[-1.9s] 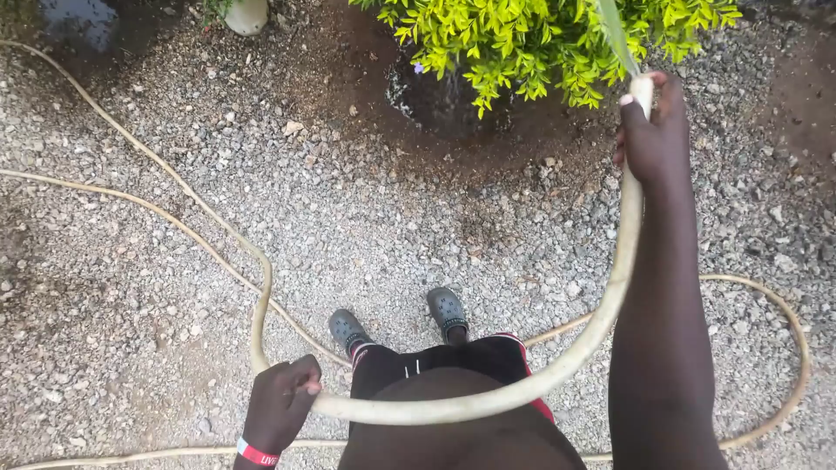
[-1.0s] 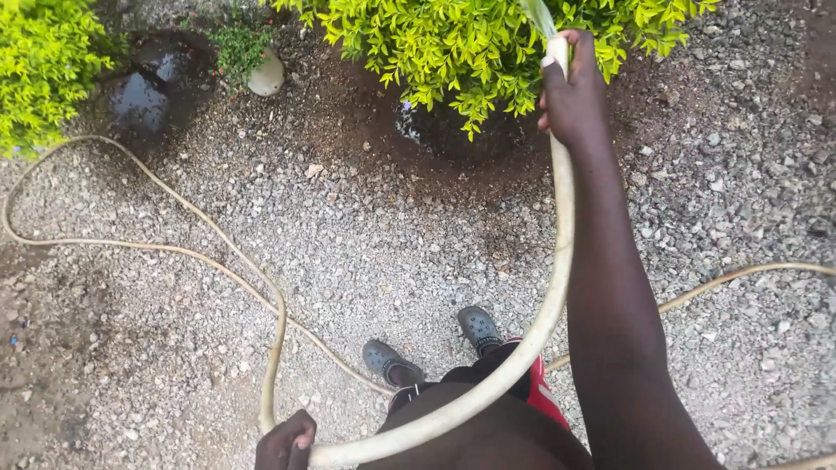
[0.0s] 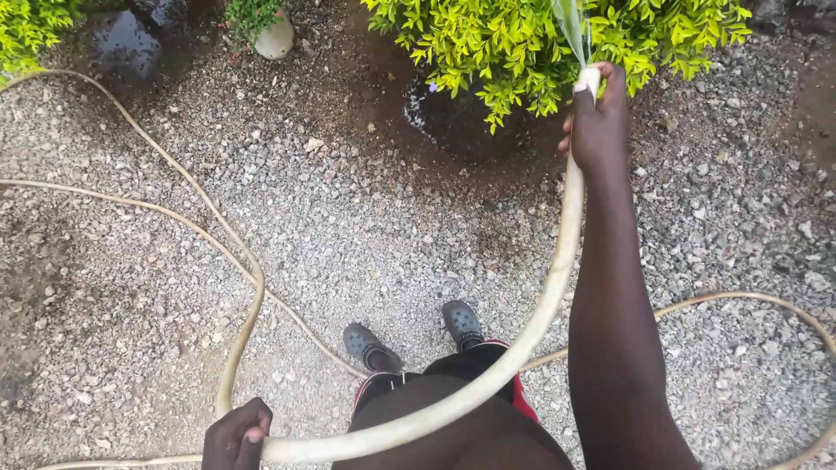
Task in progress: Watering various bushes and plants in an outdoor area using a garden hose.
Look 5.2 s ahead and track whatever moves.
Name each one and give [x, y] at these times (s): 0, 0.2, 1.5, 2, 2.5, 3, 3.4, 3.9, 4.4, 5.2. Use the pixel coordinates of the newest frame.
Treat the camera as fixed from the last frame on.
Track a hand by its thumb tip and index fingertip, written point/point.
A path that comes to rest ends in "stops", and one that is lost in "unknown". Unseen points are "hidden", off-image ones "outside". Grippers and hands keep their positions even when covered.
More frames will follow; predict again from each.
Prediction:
cream garden hose: [517, 355] [520, 357] [530, 360] [525, 357] [521, 361] [519, 362] [518, 360] [526, 358] [539, 373] [571, 394]
left hand: [256, 426]/[264, 443] [263, 421]/[267, 440] [260, 419]/[268, 439] [257, 422]/[265, 442] [257, 426]/[268, 445] [255, 430]/[266, 452] [252, 423]/[264, 445] [258, 418]/[271, 437] [259, 415]/[271, 436] [275, 408]/[281, 431]
right hand: [582, 89]/[589, 70] [577, 91]/[584, 73] [618, 102]/[624, 84] [618, 106]/[622, 91] [604, 105]/[607, 91] [580, 113]/[592, 90] [596, 122]/[608, 102] [579, 112]/[598, 89] [601, 155]/[616, 135] [658, 176]/[677, 157]

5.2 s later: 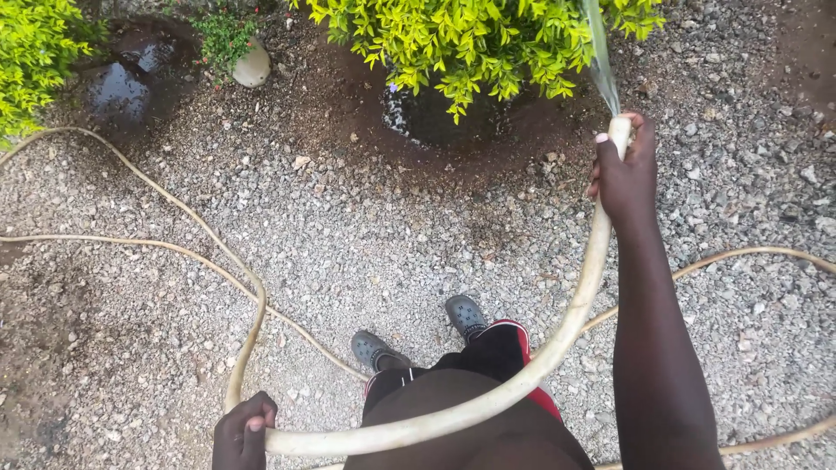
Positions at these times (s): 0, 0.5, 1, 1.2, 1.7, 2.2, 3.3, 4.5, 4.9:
cream garden hose: [541, 366] [626, 391] [661, 434] [675, 448] outside outside outside outside outside
left hand: [256, 414]/[271, 437] [343, 395]/[346, 420] [365, 382]/[361, 408] [370, 385]/[363, 410] [408, 402]/[394, 417] [650, 416]/[608, 427] outside outside outside
right hand: [604, 138]/[621, 117] [662, 109]/[679, 79] [666, 164]/[677, 132] [679, 176]/[692, 140] outside outside unknown

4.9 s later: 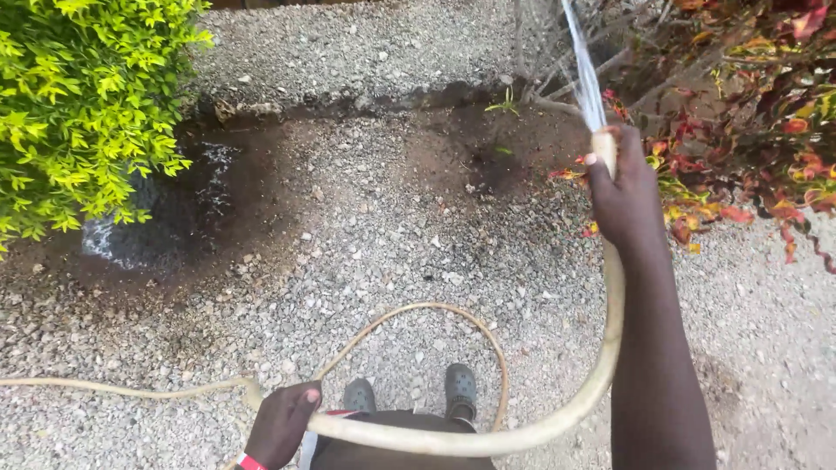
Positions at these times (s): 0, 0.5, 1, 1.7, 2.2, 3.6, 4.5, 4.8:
cream garden hose: [575, 411] [561, 459] outside outside outside [527, 465] [529, 432] [535, 455]
left hand: [315, 390]/[303, 419] [287, 374]/[275, 401] [303, 350]/[288, 377] [295, 335]/[283, 366] [289, 352]/[280, 378] [269, 352]/[261, 380] [272, 358]/[263, 387] [273, 359]/[267, 387]
right hand: [595, 163]/[600, 139] [705, 268]/[714, 260] [619, 316]/[630, 304] [717, 361]/[732, 352] [662, 271]/[682, 260] [636, 250]/[655, 237] [613, 187]/[632, 168] [607, 219]/[623, 202]

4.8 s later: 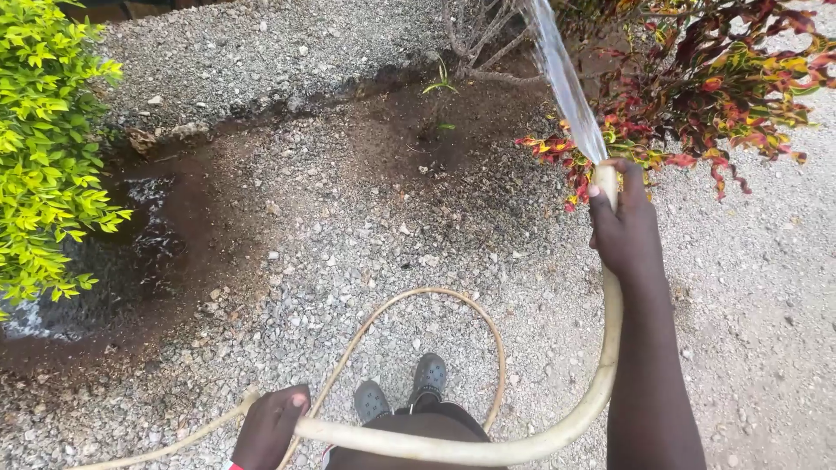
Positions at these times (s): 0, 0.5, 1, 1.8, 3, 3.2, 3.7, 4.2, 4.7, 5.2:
cream garden hose: [583, 415] [587, 443] [590, 445] [586, 443] [586, 432] [592, 422] [452, 452] [450, 463] [605, 432] [599, 430]
left hand: [300, 396]/[299, 424] [303, 405]/[298, 436] [303, 412]/[296, 442] [298, 416]/[292, 445] [300, 404]/[296, 435] [302, 403]/[299, 435] [318, 395]/[307, 430] [316, 400]/[304, 433] stops
right hand: [597, 187]/[606, 168] [604, 236]/[610, 223] [604, 234]/[609, 220] [604, 233]/[610, 219] [605, 226]/[611, 211] [610, 223]/[616, 208] [621, 214]/[619, 226] [626, 227]/[626, 229] [620, 223]/[627, 205] [611, 216]/[615, 199]

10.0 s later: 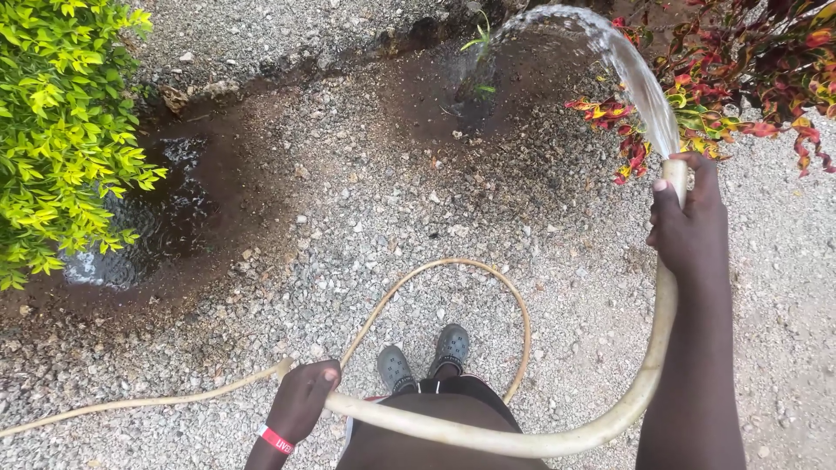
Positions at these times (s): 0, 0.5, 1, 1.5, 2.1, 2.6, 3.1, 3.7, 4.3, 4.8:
cream garden hose: [630, 406] [630, 403] [632, 404] [637, 407] [629, 406] [618, 402] [591, 344] [590, 304] [606, 286] [604, 286]
left hand: [332, 367]/[327, 397] [333, 367]/[328, 396] [334, 366]/[329, 395] [336, 364]/[330, 393] [330, 370]/[328, 398] [337, 393]/[327, 409] [337, 367]/[324, 387] [347, 352]/[335, 370] [356, 320]/[350, 351] [352, 319]/[346, 351]
right hand: [663, 183]/[671, 165] [664, 182]/[671, 164] [665, 184]/[673, 165] [676, 179]/[683, 163] [669, 175]/[678, 155] [657, 173]/[668, 156] [624, 134]/[632, 113] [615, 119]/[620, 105] [627, 117]/[634, 102] [627, 116]/[634, 100]

